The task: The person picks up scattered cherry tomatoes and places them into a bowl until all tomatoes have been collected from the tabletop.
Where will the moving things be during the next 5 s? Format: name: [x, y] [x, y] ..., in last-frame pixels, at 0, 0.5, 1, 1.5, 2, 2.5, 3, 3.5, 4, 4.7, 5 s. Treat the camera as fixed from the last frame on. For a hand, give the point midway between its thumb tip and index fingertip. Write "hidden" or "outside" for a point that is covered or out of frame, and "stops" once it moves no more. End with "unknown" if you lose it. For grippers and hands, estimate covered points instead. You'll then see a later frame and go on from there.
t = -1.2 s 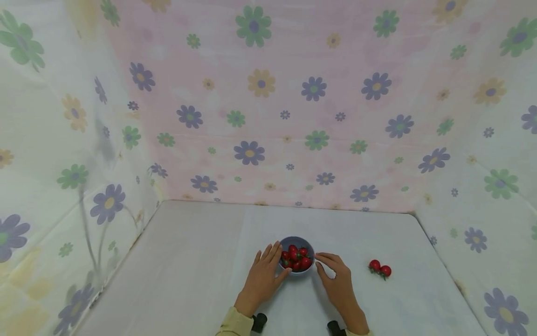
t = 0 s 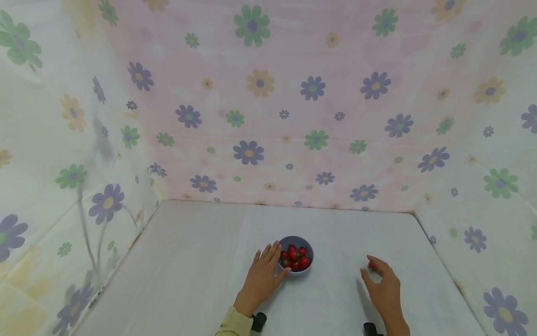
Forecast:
red cherry tomato: [385, 271] [384, 271] [382, 270] [370, 265] [366, 265] [363, 265] [360, 266] [356, 266] [347, 266] [331, 258] [319, 249]
right hand: [360, 263] [369, 261] [367, 261] [363, 264] [361, 265] [357, 266] [354, 266] [349, 267] [340, 266] [323, 258] [311, 251]

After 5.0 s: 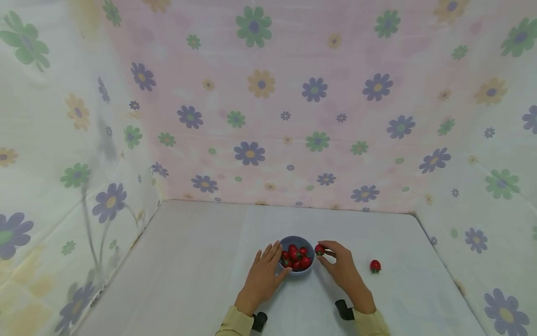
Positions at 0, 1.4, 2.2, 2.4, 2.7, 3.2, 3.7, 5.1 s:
red cherry tomato: [320, 250] [296, 245] [296, 245] [296, 245] [296, 245] [296, 245] [296, 245] hidden
red cherry tomato: [375, 266] [375, 266] [375, 266] [375, 266] [375, 266] [374, 267] [368, 266] [292, 248]
right hand: [312, 251] [295, 245] [355, 260] [366, 262] [369, 265] [367, 267] [361, 268] [284, 248]

